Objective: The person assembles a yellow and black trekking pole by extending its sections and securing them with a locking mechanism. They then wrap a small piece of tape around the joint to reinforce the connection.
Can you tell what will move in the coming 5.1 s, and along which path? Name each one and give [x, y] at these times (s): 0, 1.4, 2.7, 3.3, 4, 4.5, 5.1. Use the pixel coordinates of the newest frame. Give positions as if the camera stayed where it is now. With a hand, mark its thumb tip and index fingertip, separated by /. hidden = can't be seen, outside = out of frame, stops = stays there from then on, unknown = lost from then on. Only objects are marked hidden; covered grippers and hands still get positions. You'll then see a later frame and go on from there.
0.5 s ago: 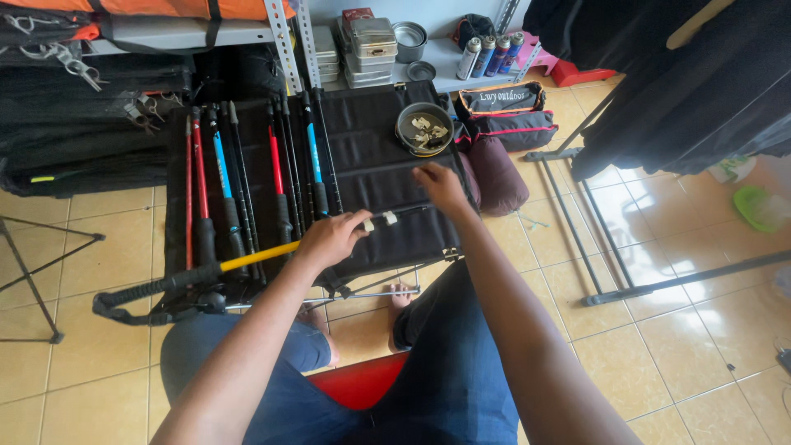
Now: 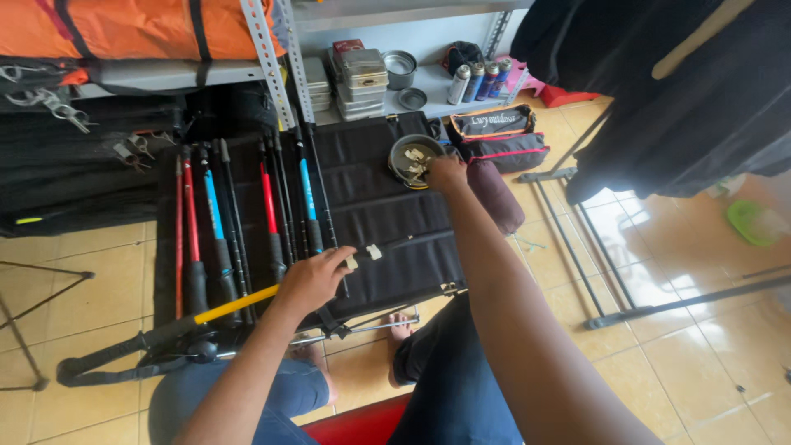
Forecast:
yellow and black trekking pole: [253, 298] [251, 305] [234, 298] [230, 293] [239, 297] [233, 294] [361, 259]
small black rubber tip cap: hidden [426, 232] [411, 240] [413, 244] [421, 244] [417, 247] [443, 104]
left hand: [350, 270]/[356, 251] [355, 271]/[361, 252] [346, 267]/[357, 253] [347, 267]/[358, 255] [358, 273]/[367, 258] [355, 273]/[363, 258] [401, 201]/[396, 174]
right hand: [423, 177]/[431, 169] [436, 226]/[436, 227] [415, 241]/[416, 235] [418, 243]/[419, 240] [427, 243]/[419, 239] [422, 243]/[414, 245] [347, 279]/[338, 256]

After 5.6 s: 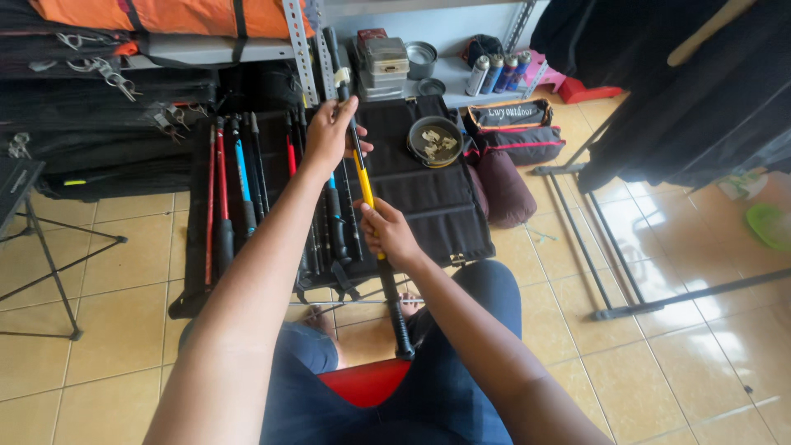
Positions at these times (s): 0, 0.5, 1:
yellow and black trekking pole: [367, 194] [361, 177] [370, 194]
small black rubber tip cap: [330, 36] [233, 96] [232, 149]
left hand: [356, 97]/[351, 104] [302, 117]/[299, 130] [290, 150]/[295, 167]
right hand: [364, 203]/[354, 204] [370, 187]/[369, 189] [401, 212]/[398, 201]

